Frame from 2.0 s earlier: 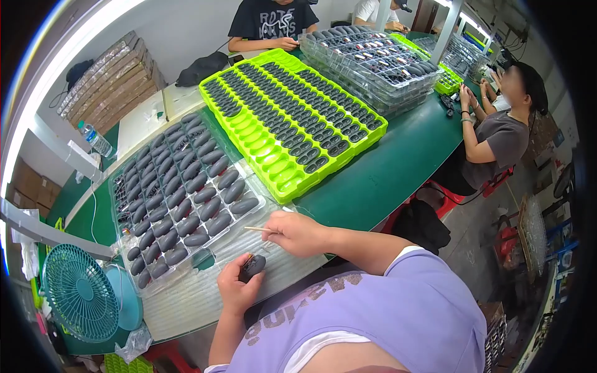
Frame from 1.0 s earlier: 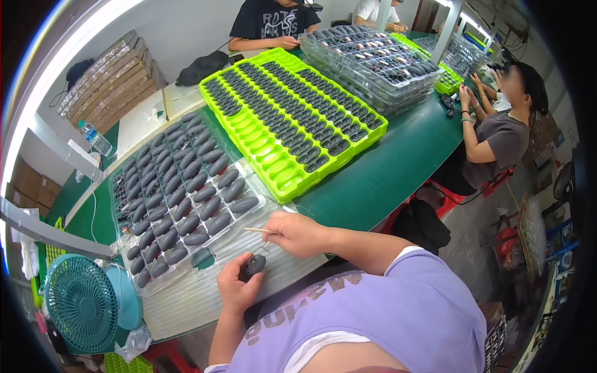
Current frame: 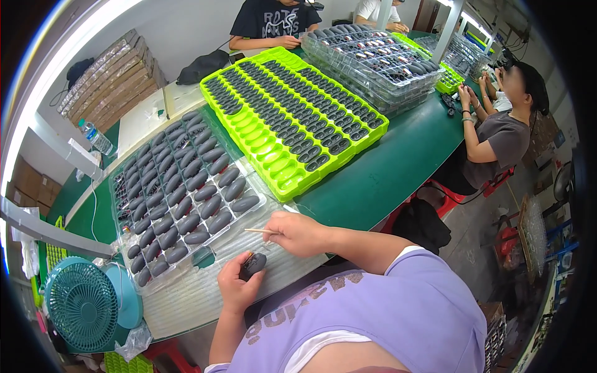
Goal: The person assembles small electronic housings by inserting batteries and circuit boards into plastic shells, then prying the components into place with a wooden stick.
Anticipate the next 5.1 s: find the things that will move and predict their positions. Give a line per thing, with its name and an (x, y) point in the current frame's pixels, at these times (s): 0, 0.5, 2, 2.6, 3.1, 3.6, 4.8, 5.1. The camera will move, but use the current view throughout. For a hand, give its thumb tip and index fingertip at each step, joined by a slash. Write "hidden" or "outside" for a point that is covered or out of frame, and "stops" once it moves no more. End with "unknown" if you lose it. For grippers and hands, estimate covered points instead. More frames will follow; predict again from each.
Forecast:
wooden stick: hidden hidden (266, 240) (264, 242) (264, 240) (269, 226) (289, 235) (292, 233)
black housing insert with battery and circuit board: (249, 264) hidden (256, 259) (257, 259) (257, 259) (258, 256) (261, 245) (258, 240)
dark oval plastic shell: (256, 267) hidden (261, 265) (262, 266) (262, 266) (263, 261) (272, 242) (273, 245)

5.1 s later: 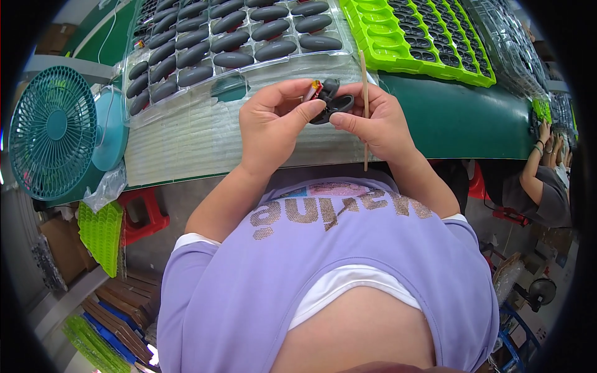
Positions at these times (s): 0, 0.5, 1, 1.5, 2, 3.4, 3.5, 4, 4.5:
wooden stick: (366, 107) (379, 107) (388, 112) (395, 118) (449, 111) (520, 128) (519, 128) hidden hidden
black housing insert with battery and circuit board: (322, 92) (295, 90) (282, 100) (280, 103) (264, 99) (283, 78) (284, 77) (291, 88) (249, 104)
dark oval plastic shell: (334, 108) (341, 109) (347, 116) (350, 123) (432, 90) (536, 133) (536, 133) (525, 127) (525, 127)
left hand: (319, 104)/(311, 83) (287, 91)/(282, 73) (274, 101)/(271, 86) (274, 105)/(270, 90) (259, 101)/(253, 87) unknown
right hand: (333, 120)/(333, 94) (345, 125)/(345, 90) (352, 141)/(355, 102) (353, 149)/(359, 111) (414, 112)/(425, 82) (514, 129)/(516, 137) (514, 128)/(518, 138) (524, 141)/(530, 147) (479, 59)/(478, 61)

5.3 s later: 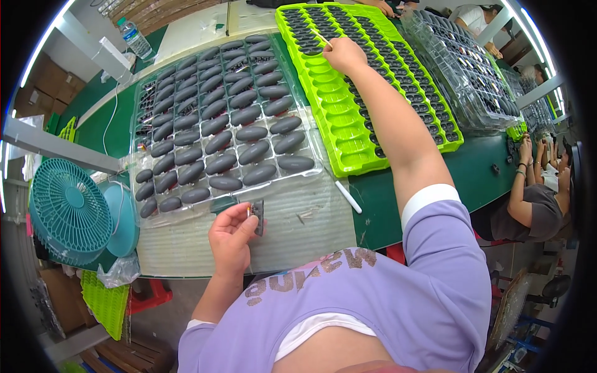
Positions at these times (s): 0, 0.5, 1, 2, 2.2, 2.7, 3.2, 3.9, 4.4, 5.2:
wooden stick: (323, 39) (308, 37) (327, 183) (348, 205) (349, 200) (343, 205) (347, 203) (340, 206) (340, 207) (335, 208)
black housing insert with battery and circuit board: (257, 216) (261, 215) (303, 228) (343, 252) (339, 257) (313, 248) (294, 221) (303, 225) stops
dark oval plastic shell: (312, 50) (302, 43) (311, 186) (332, 232) (332, 231) (316, 233) (315, 232) (311, 232) (312, 232) (307, 232)
left hand: (252, 218)/(247, 204) (257, 218)/(253, 200) (295, 232)/(300, 218) (328, 257)/(338, 247) (324, 259)/(335, 251) (309, 264)/(310, 239) (288, 225)/(288, 207) (295, 224)/(295, 213) (295, 224)/(295, 214) (301, 226)/(293, 208)
right hand: (323, 54)/(328, 52) (313, 54)/(314, 49) (338, 171)/(331, 166) (346, 209)/(312, 190) (347, 205)/(312, 190) (328, 217)/(303, 202) (321, 218)/(303, 200) (313, 220)/(301, 205) (314, 220)/(301, 206) (307, 223)/(300, 205)

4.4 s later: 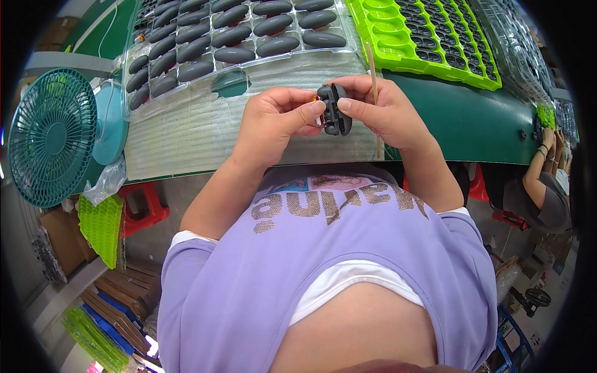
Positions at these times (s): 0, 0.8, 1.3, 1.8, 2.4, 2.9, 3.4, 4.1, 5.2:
wooden stick: (375, 95) (366, 98) (384, 78) (345, 74) (345, 108) (350, 105) (355, 110) (372, 120) hidden
black housing insert with battery and circuit board: (327, 110) (323, 110) (273, 104) (298, 116) (303, 120) stops
dark oval plastic shell: (342, 109) (334, 111) (283, 109) (304, 125) (306, 131) stops
left hand: (318, 105)/(317, 97) (323, 111)/(315, 91) (293, 117)/(276, 86) (305, 135)/(304, 100) (307, 143)/(311, 110) (308, 144)/(313, 112) (309, 143)/(313, 112) stops
right hand: (342, 104)/(326, 89) (332, 109)/(324, 88) (355, 85)/(355, 78) (349, 94)/(352, 88) (335, 118)/(329, 114) (328, 128)/(329, 120) (326, 127)/(328, 116) (349, 121)/(346, 112) unknown

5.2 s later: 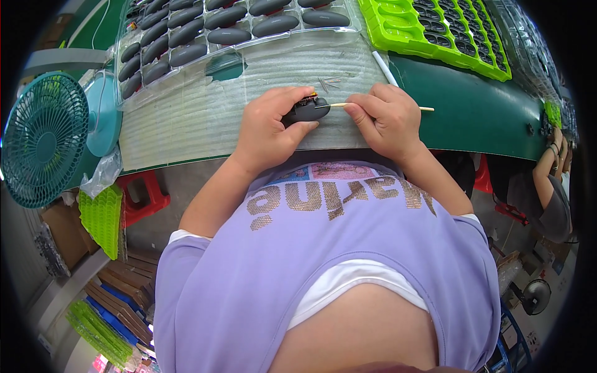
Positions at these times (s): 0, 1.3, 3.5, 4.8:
wooden stick: hidden (377, 106) (387, 121) (386, 122)
white pen-shaped tool: (384, 69) (384, 69) (361, 119) (360, 120)

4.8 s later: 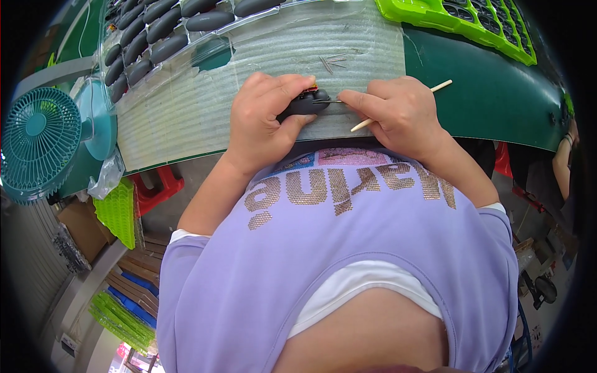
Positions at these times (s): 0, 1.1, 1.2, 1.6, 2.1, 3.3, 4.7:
wooden stick: (402, 105) (432, 66) (424, 59) (438, 43) (308, 96) (357, 107) (364, 91)
black housing insert with battery and circuit board: (304, 93) (273, 81) (268, 82) (262, 90) (282, 86) (280, 83) (289, 97)
dark oval plastic shell: (306, 104) (285, 82) (280, 86) (269, 81) (285, 75) stops
white pen-shaped tool: (371, 103) (404, 37) (405, 39) (409, 52) stops
left hand: (305, 114)/(313, 82) (297, 87)/(286, 61) (293, 77)/(283, 62) (257, 47)/(265, 45) (260, 45)/(279, 48) (247, 50)/(267, 51) (274, 66)/(302, 63)
right hand: (362, 112)/(348, 100) (408, 46)/(401, 29) (403, 42)/(398, 30) (425, 43)/(419, 58) (312, 102)/(322, 123) (337, 76)/(334, 102) (319, 83)/(311, 76)

